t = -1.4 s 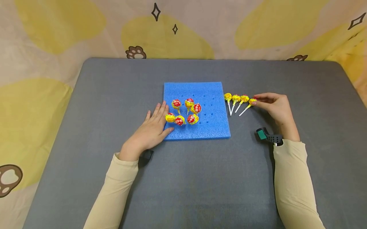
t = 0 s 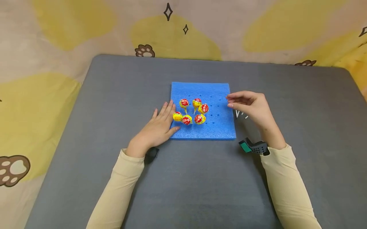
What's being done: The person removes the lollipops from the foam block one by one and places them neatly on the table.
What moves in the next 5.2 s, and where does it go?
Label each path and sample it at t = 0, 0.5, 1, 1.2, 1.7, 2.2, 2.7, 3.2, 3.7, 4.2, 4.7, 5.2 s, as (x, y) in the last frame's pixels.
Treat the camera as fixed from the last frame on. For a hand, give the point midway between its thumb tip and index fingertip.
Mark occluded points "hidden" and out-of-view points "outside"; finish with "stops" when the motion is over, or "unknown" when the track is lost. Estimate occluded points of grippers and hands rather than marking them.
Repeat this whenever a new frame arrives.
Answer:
yellow and red wrapped lollipop: (204, 109) (204, 109) (204, 108) (204, 108) (204, 109) (207, 107) (209, 105) (212, 103) (216, 100) (241, 102) (246, 107) (242, 112)
right hand: (226, 101) (210, 105) (204, 108) (203, 109) (204, 108) (206, 107) (209, 104) (212, 102) (217, 99) (243, 100) (248, 104) (241, 109)

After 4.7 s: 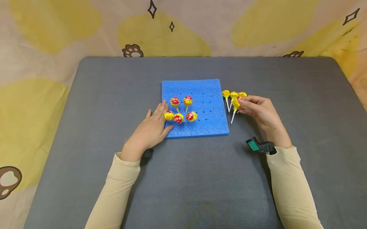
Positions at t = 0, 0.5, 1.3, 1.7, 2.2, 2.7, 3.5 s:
yellow and red wrapped lollipop: (236, 103) (232, 108) (230, 110) (230, 112) (231, 113) stops
right hand: (237, 101) (231, 105) (230, 110) (231, 112) (233, 113) (237, 111) (220, 111)

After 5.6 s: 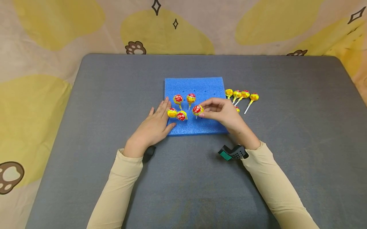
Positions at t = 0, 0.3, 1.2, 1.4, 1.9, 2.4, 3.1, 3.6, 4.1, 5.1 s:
yellow and red wrapped lollipop: (198, 111) (199, 109) (216, 104) (223, 105) (231, 104) (245, 100) (264, 101) stops
right hand: (198, 111) (199, 109) (216, 105) (223, 106) (232, 105) (246, 100) (265, 101) (265, 101) (264, 100) (262, 104)

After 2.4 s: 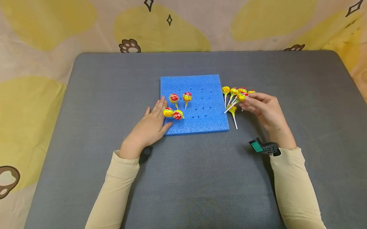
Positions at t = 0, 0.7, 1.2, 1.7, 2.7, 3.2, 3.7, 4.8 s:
yellow and red wrapped lollipop: (242, 97) (261, 97) (262, 98) (261, 98) (261, 98) stops
right hand: (243, 98) (263, 98) (262, 97) (261, 97) (260, 101) (261, 96) (256, 97) (263, 94)

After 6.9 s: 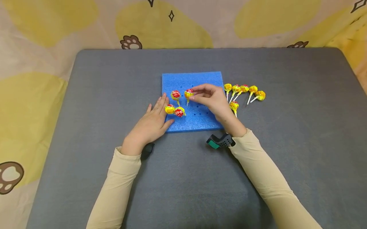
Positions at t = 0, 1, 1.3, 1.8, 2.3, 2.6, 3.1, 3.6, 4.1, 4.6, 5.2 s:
yellow and red wrapped lollipop: (189, 94) (195, 90) (196, 88) (231, 78) (239, 82) (243, 83) (257, 93) (243, 102) (241, 104) stops
right hand: (189, 93) (195, 90) (198, 87) (231, 76) (240, 80) (243, 82) (257, 90) (242, 101) (240, 102) (241, 103) (246, 104)

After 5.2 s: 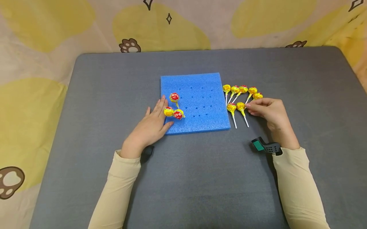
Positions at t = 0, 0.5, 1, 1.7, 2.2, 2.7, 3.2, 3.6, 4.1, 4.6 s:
yellow and red wrapped lollipop: (179, 114) (179, 114) (179, 114) (179, 114) (178, 115) (180, 110) (186, 102) (190, 97) (194, 96) (193, 97)
right hand: (245, 104) (241, 104) (218, 108) (182, 111) (177, 116) (180, 111) (186, 103) (191, 97) (195, 95) (192, 97)

